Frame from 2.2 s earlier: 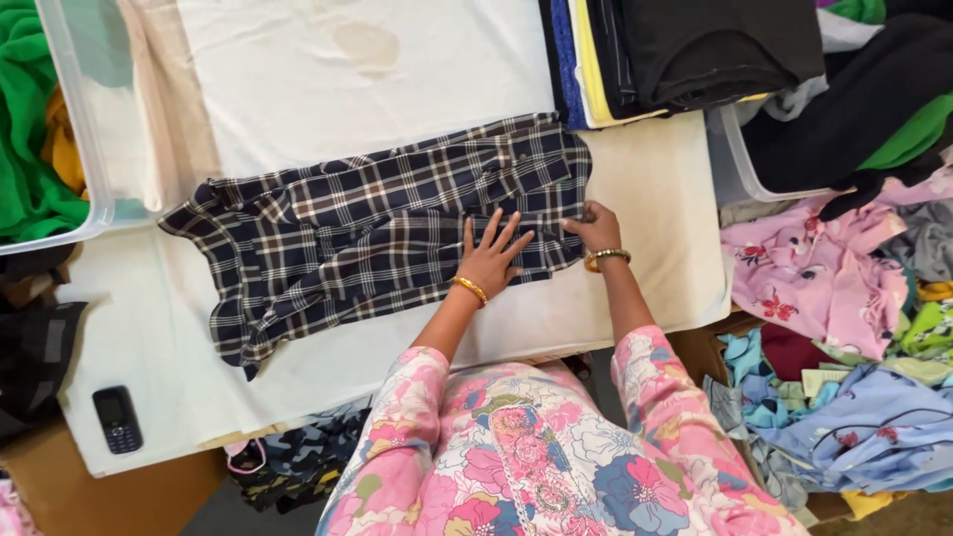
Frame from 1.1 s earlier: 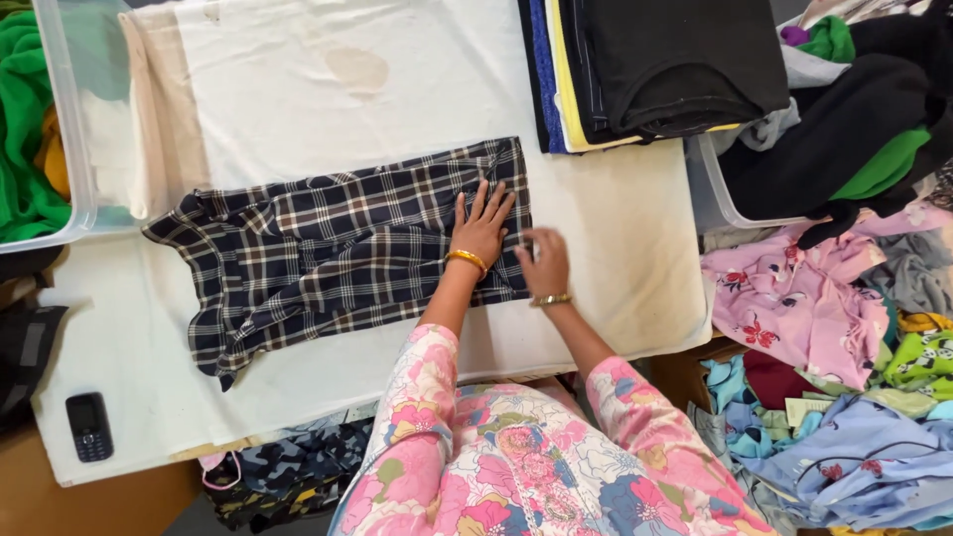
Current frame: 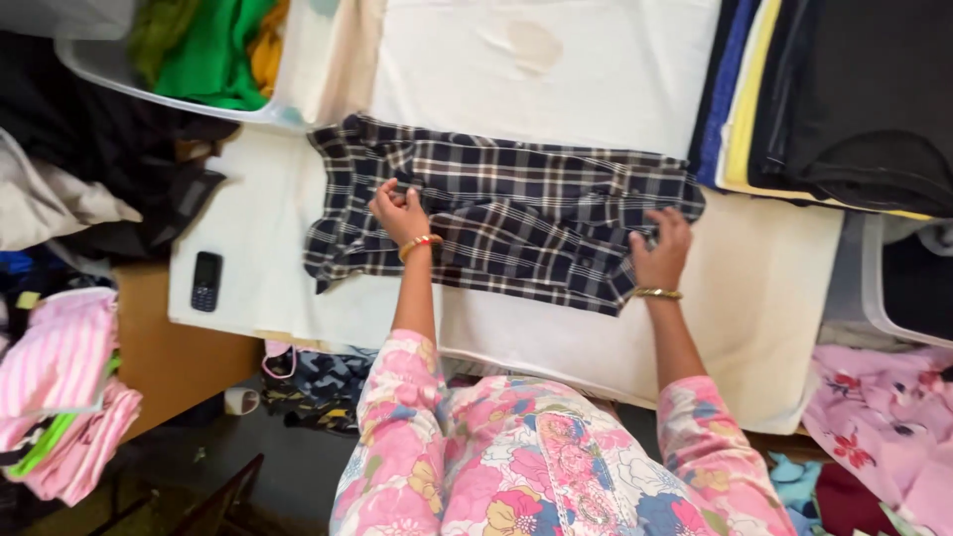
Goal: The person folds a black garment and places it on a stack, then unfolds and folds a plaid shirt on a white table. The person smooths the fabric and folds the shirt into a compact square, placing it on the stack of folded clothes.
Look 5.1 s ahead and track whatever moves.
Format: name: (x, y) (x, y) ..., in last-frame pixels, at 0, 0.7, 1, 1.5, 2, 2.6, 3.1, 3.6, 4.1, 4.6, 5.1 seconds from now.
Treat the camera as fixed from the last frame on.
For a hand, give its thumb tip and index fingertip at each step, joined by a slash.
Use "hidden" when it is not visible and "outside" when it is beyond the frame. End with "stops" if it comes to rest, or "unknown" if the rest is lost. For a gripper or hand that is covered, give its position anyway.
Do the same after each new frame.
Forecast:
navy plaid shirt: (499, 213) (472, 223) (475, 218) (488, 221) (489, 213) (486, 214) (486, 226) (502, 229) (496, 236) (488, 229) (475, 220)
left hand: (410, 189)/(401, 179) (428, 181)/(421, 153) (401, 200)/(405, 177) (396, 177)/(404, 161) (394, 157)/(405, 139) (453, 182)/(407, 143) (440, 209)/(438, 185) (500, 206)/(489, 163) (528, 217)/(533, 191) (608, 285)/(628, 255) (648, 260)/(663, 240)
right hand: (633, 237)/(649, 215) (634, 204)/(665, 174) (645, 210)/(661, 197) (647, 213)/(668, 209) (649, 181)/(678, 175) (656, 184)/(681, 172) (634, 233)/(654, 225) (579, 229)/(602, 196) (657, 268)/(699, 245) (674, 285)/(702, 258) (599, 291)/(615, 267)

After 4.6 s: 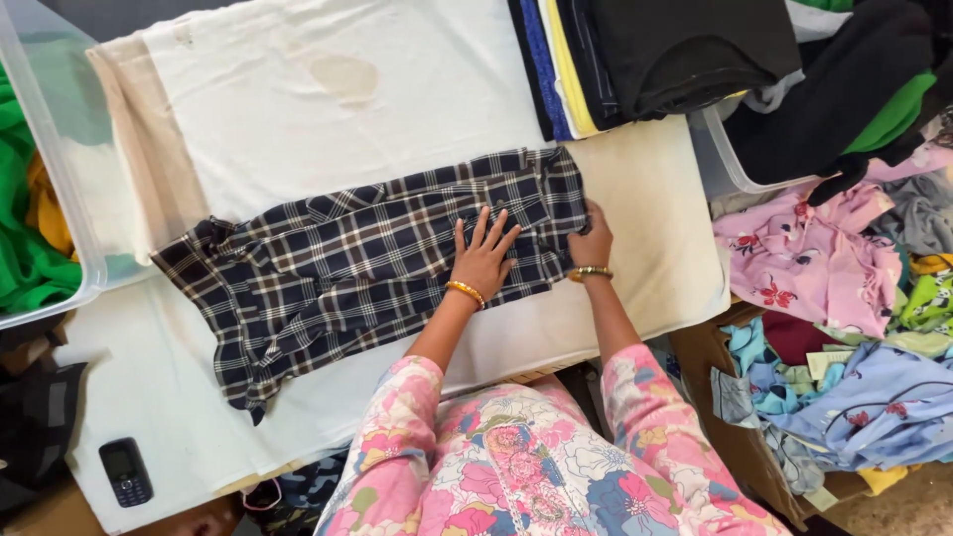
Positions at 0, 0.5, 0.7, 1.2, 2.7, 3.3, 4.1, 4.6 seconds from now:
navy plaid shirt: (380, 265) (363, 264) (363, 262) (352, 271) (307, 290) (268, 296) (198, 246) (355, 241)
left hand: (516, 261)/(519, 226) (539, 223)/(542, 199) (532, 235)/(530, 208) (534, 273)/(530, 247) (412, 305)/(394, 295) (298, 339)/(275, 338) (161, 318)/(146, 317) (374, 343)/(373, 337)
right hand: (573, 232)/(585, 196) (512, 269)/(514, 241) (553, 224)/(549, 214) (507, 199)/(529, 164) (345, 229)/(336, 237) (223, 242)/(205, 239) (295, 159)/(256, 153) (488, 280)/(474, 293)

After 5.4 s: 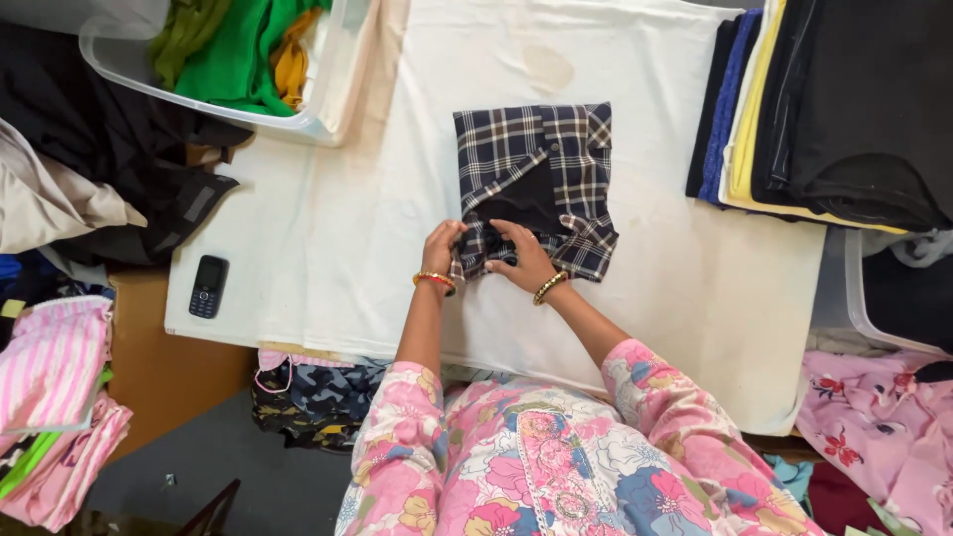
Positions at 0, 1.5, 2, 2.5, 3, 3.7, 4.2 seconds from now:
left hand: (461, 223)/(463, 227) (499, 147)/(494, 142) (454, 241)/(455, 226) (454, 233)/(441, 214) (454, 246)/(450, 234) (480, 243)/(474, 205) (469, 238)/(477, 227)
right hand: (487, 264)/(491, 220) (591, 135)/(608, 112) (545, 226)/(541, 202) (523, 255)/(515, 251) (486, 264)/(466, 242) (518, 224)/(516, 211) (512, 247)/(508, 228)

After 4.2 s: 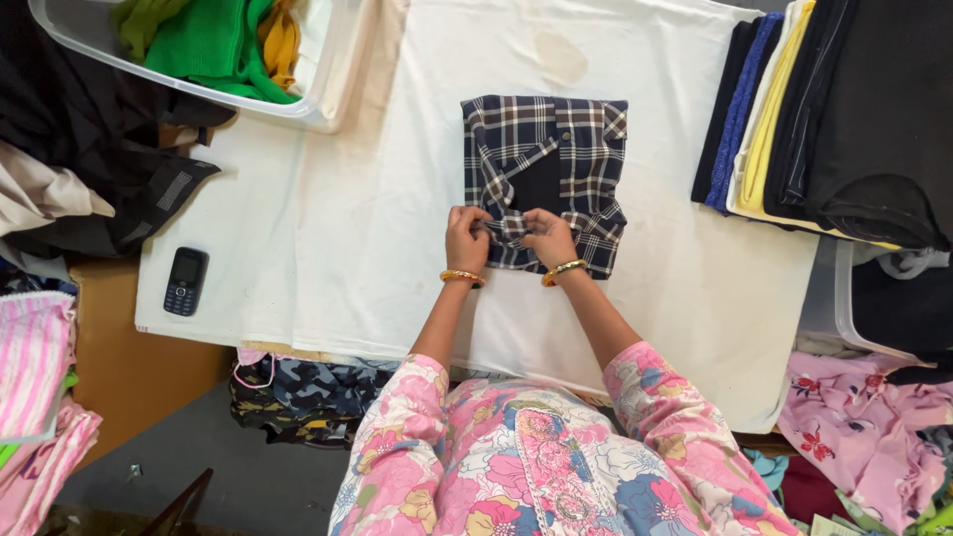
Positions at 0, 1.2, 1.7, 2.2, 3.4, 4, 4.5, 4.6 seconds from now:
left hand: (480, 231)/(488, 219) (490, 233)/(463, 204) (480, 240)/(453, 211) (476, 260)/(444, 221) (470, 222)/(475, 228) (476, 221)/(465, 200) (489, 155)/(452, 128) (489, 151)/(453, 126)
right hand: (522, 240)/(519, 220) (591, 235)/(624, 204) (600, 245)/(622, 221) (551, 257)/(558, 218) (513, 246)/(501, 221) (578, 235)/(580, 221) (609, 148)/(633, 130) (607, 132)/(635, 114)

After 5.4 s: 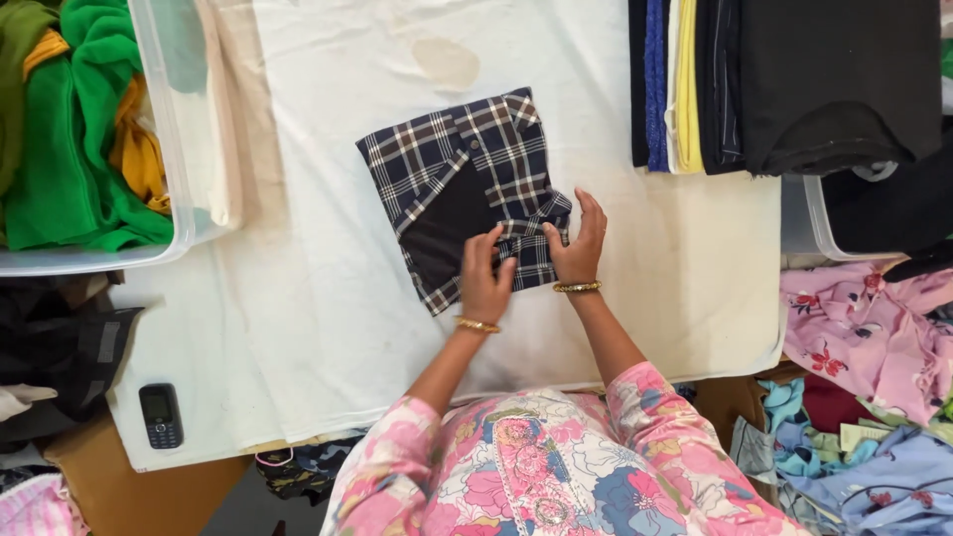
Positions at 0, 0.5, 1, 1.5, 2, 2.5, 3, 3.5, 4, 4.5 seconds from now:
navy plaid shirt: (465, 198) (471, 195) (468, 195) (467, 195) (472, 200) (484, 200) (475, 195) stops
left hand: (511, 260)/(498, 226) (538, 271)/(518, 214) (427, 261)/(379, 247) (440, 252)/(405, 241) (481, 311)/(439, 259) (413, 281)/(415, 272) (452, 308)/(430, 269) (425, 261)/(416, 247) (429, 268)/(416, 252) (401, 187)/(381, 173)
right hand: (542, 226)/(575, 189) (545, 237)/(574, 200) (546, 226)/(548, 204) (537, 238)/(558, 204) (534, 259)/(545, 218) (571, 227)/(579, 198) (559, 228)/(569, 205) (565, 227)/(558, 217) (555, 237)/(554, 235) (540, 154)/(556, 130)

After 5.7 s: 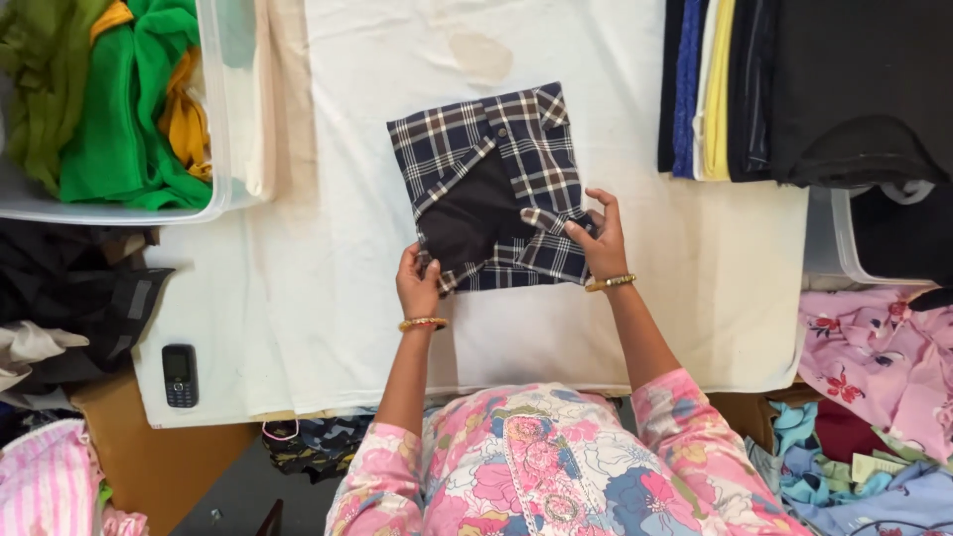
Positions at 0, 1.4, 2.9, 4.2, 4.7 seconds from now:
navy plaid shirt: (488, 191) (498, 214) (487, 172) (499, 162) (499, 179)
left hand: (437, 257)/(426, 239) (448, 208)/(440, 208) (451, 286)/(454, 283) (452, 147)/(421, 152) (444, 209)/(445, 192)
right hand: (568, 224)/(589, 188) (551, 190)/(580, 157) (591, 264)/(588, 252) (553, 117)/(575, 99) (568, 176)/(568, 177)

